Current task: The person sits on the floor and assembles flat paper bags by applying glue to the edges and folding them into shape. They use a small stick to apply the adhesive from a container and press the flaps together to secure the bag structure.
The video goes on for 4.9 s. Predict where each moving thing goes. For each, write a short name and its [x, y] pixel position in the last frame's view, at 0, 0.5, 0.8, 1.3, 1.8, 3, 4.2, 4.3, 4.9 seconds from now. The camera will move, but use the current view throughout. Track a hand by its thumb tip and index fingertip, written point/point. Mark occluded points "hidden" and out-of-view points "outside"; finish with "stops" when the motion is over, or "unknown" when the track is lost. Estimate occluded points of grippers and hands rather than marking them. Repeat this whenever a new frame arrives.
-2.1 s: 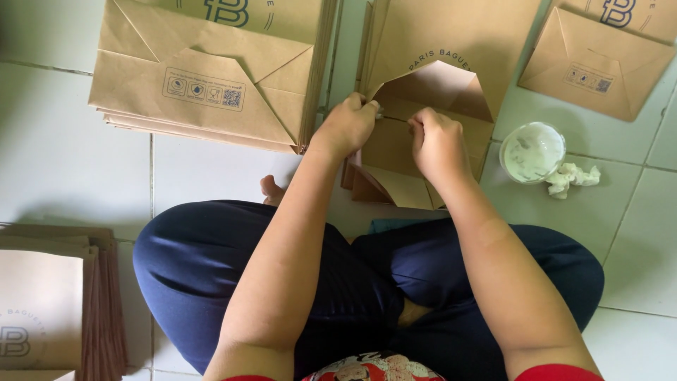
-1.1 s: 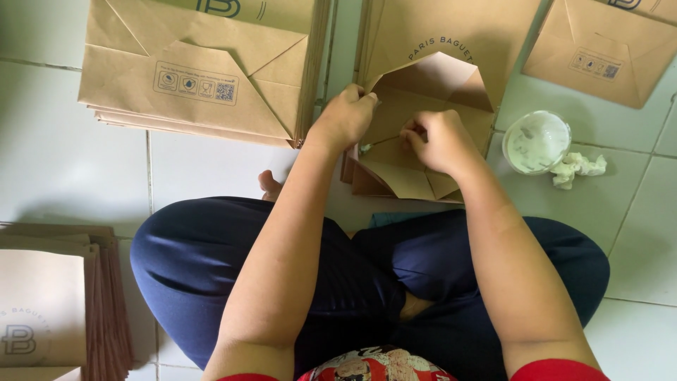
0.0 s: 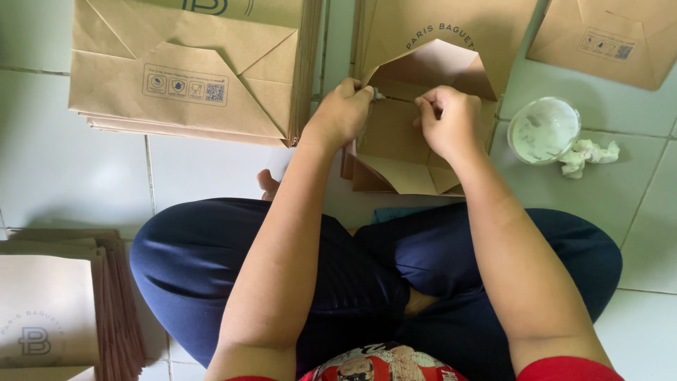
small glue stick: [402, 99] [402, 103] [389, 120] [391, 117] [385, 131] [386, 129] [400, 107] [394, 117] [454, 96]
right hand: [417, 101]/[418, 105] [417, 102]/[417, 104] [407, 118]/[407, 119] [408, 116]/[408, 118] [405, 124]/[407, 122] [407, 126]/[403, 127] [421, 105]/[418, 112] [413, 114]/[412, 116] [493, 94]/[486, 100]

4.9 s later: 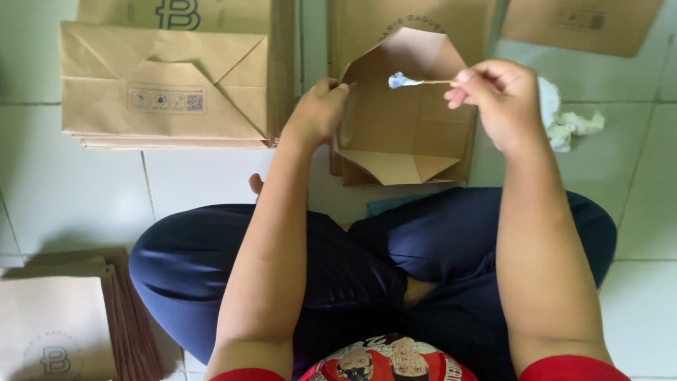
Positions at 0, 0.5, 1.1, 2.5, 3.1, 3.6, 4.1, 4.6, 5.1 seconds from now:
small glue stick: [425, 81] [579, 103] [545, 105] [370, 96] [364, 125] [374, 85] [367, 121] [374, 110] [379, 128]
right hand: [462, 75]/[456, 82] [601, 98]/[613, 120] [574, 92]/[572, 120] [379, 89]/[404, 105] [373, 115]/[402, 129] [389, 78]/[406, 99] [377, 114]/[408, 128] [390, 100]/[408, 115] [402, 106]/[407, 113]

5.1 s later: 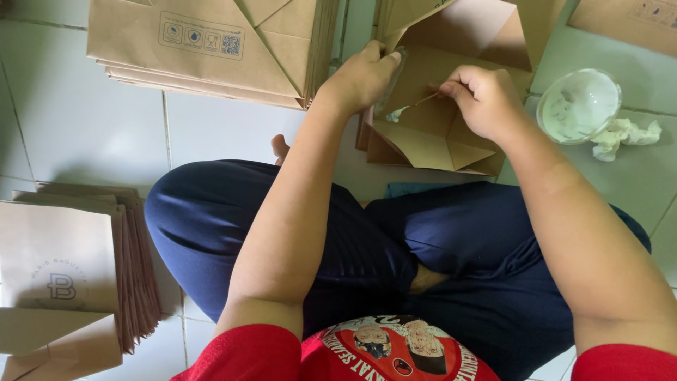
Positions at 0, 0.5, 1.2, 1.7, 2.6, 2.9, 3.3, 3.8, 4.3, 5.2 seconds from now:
small glue stick: [415, 105] [416, 112] [525, 64] [607, 99] [573, 88] [561, 86] [554, 89] [599, 83] [613, 90] [611, 101]
plastic cup of white glue: [579, 106] [579, 106] [579, 106] [579, 106] [559, 96] [563, 86] [560, 87] [584, 86] [593, 88] [567, 109]
left hand: [394, 52]/[385, 56] [393, 51]/[385, 57] [395, 52]/[390, 53] [403, 50]/[393, 33] [403, 48]/[386, 39] stops
right hand: [444, 84]/[447, 93] [444, 90]/[440, 100] [581, 56]/[587, 84] [638, 102]/[630, 113] [600, 90]/[598, 117] [583, 90]/[590, 122] [577, 90]/[589, 127] [616, 88]/[632, 121] [627, 100]/[626, 108] [644, 102]/[626, 125]

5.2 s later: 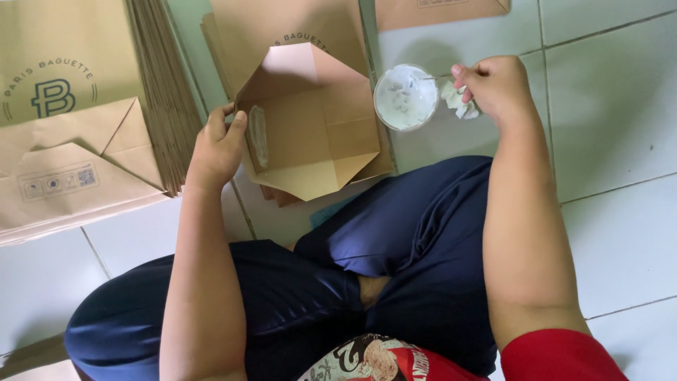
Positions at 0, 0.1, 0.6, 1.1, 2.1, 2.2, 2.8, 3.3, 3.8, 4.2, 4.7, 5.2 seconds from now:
small glue stick: [435, 77] [433, 82] [434, 84] [431, 91] [419, 98] [419, 98] [419, 98] [381, 80] [316, 88] [318, 85] [320, 87] [284, 107]
plastic cup of white glue: [406, 97] [406, 97] [404, 97] [407, 97] [416, 85] [416, 86] [419, 84] [411, 86] stops
left hand: [239, 113]/[233, 108] [241, 115]/[233, 106] [366, 140]/[352, 115] [383, 128]/[355, 117] [405, 127]/[371, 110] [405, 127]/[372, 110] [407, 126]/[368, 111] [317, 155]/[300, 128] [308, 165]/[293, 128] [317, 164]/[301, 138] [317, 165]/[298, 136] [228, 125]/[229, 108]
right hand: [458, 68]/[456, 91] [450, 75]/[453, 93] [453, 74]/[453, 80] [442, 84]/[448, 92] [435, 76]/[447, 78] [435, 76]/[448, 77] [440, 70]/[450, 75] [414, 57]/[420, 59] [334, 75]/[332, 75] [334, 66]/[338, 70] [335, 65]/[338, 69] [295, 106]/[295, 113]

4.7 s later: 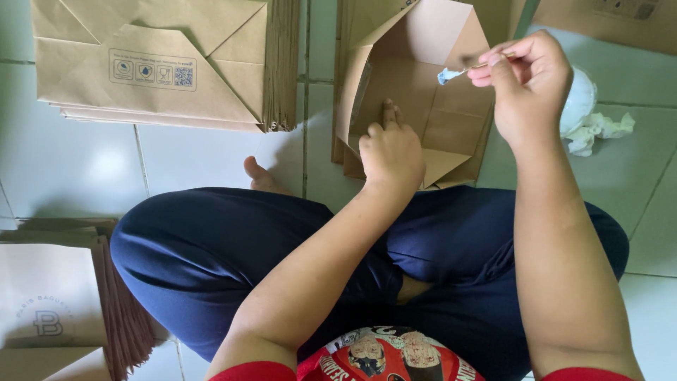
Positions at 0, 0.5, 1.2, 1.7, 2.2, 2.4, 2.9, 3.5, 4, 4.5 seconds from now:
open brown paper bag: [423, 79] [428, 78] [427, 78] [426, 80] [427, 80] [428, 80] [432, 74] [438, 71] [435, 69] [433, 69]
small glue stick: [465, 71] [423, 80] [413, 97] [408, 113] [419, 82] [408, 114] [422, 79] [428, 94] [423, 98] [426, 78]
left hand: [404, 149]/[394, 111] [348, 76]/[354, 57] [357, 106]/[357, 101] [366, 74]/[341, 77] [362, 79]/[348, 50] [361, 78]/[347, 51] [363, 78]/[352, 47] [365, 79]/[360, 43] [361, 84]/[354, 43] [366, 82]/[361, 50]
right hand: [496, 53]/[501, 59] [436, 84]/[434, 92] [431, 86]/[433, 94] [428, 90]/[431, 96] [438, 78]/[434, 90] [422, 112]/[427, 118] [448, 79]/[438, 85] [450, 84]/[452, 95] [434, 99]/[438, 107] [440, 83]/[444, 95]

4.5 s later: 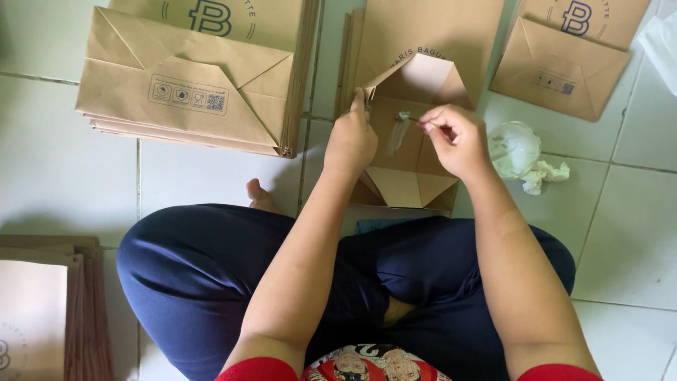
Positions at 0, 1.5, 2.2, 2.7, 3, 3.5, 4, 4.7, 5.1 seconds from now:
small glue stick: [414, 120] [402, 151] [406, 153] [562, 150] [556, 172] [551, 163] [545, 162] [532, 160] [532, 160]
left hand: [364, 119]/[360, 94] [363, 123]/[359, 99] [362, 120]/[358, 96] [351, 133]/[359, 98] [355, 130]/[353, 101] [434, 147]/[458, 117] [493, 191]/[477, 168] [361, 113]/[363, 93] [374, 113]/[347, 112]
right hand: [425, 124]/[428, 134] [413, 151]/[416, 155] [416, 154]/[420, 156] [581, 151]/[589, 162] [561, 175]/[567, 178] [558, 164]/[559, 176] [551, 164]/[554, 171] [457, 114]/[447, 103] [418, 112]/[395, 94]

